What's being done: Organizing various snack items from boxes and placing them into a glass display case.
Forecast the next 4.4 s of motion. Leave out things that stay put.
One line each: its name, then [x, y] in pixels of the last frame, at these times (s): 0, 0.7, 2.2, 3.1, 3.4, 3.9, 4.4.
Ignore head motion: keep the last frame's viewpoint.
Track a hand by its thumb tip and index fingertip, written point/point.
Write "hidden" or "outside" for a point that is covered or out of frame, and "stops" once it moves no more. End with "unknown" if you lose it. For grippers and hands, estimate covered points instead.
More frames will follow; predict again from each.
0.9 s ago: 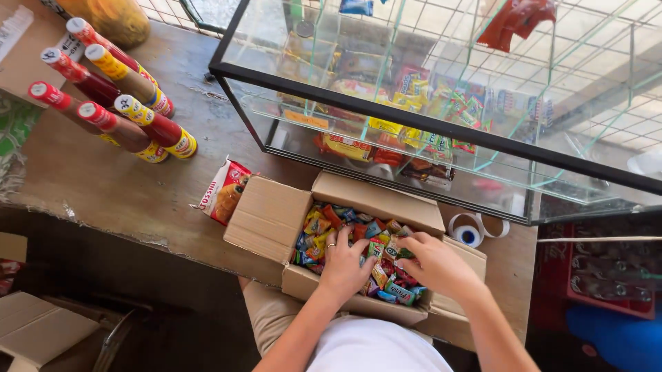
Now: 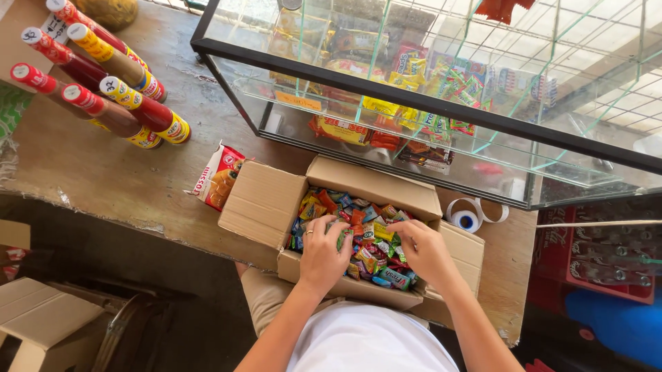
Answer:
left hand: [348, 238]/[346, 225] [329, 226]/[332, 207] [407, 286]/[416, 265] [391, 280]/[402, 250] [399, 275]/[406, 257] [399, 276]/[405, 259] [382, 276]/[392, 260]
right hand: [400, 240]/[389, 231] [377, 247]/[377, 240] [419, 226]/[414, 222] [355, 229]/[350, 223] [307, 233]/[306, 229] [309, 231]/[309, 227] [383, 207]/[386, 210]

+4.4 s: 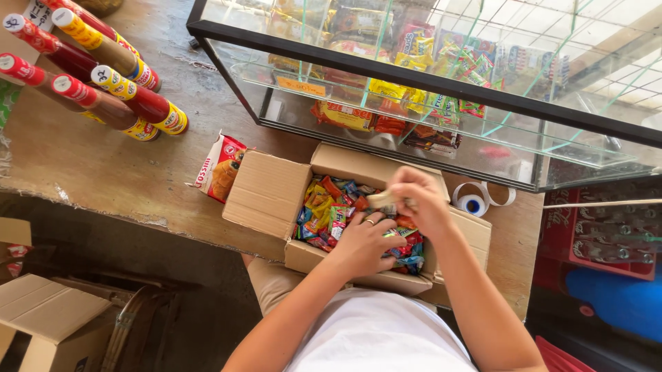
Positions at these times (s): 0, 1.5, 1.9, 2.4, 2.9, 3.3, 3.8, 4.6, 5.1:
bunch of beige wrapped candies: hidden [409, 207] [454, 219] [434, 210] [437, 213] [439, 216] [443, 219] [401, 206] [409, 217]
left hand: [392, 260]/[402, 243] [365, 216]/[367, 205] [409, 242]/[413, 222] [367, 222]/[370, 209] [362, 212]/[360, 205] [373, 221]/[372, 212] [396, 253]/[393, 240] [371, 204]/[368, 197] [378, 205]/[375, 200]
right hand: [393, 190]/[396, 192] [417, 201]/[419, 200] [463, 206]/[458, 202] [417, 206]/[416, 200] [391, 211]/[400, 206] [399, 218]/[402, 214] [421, 218]/[424, 221] [394, 208]/[399, 198] [406, 209]/[409, 210]

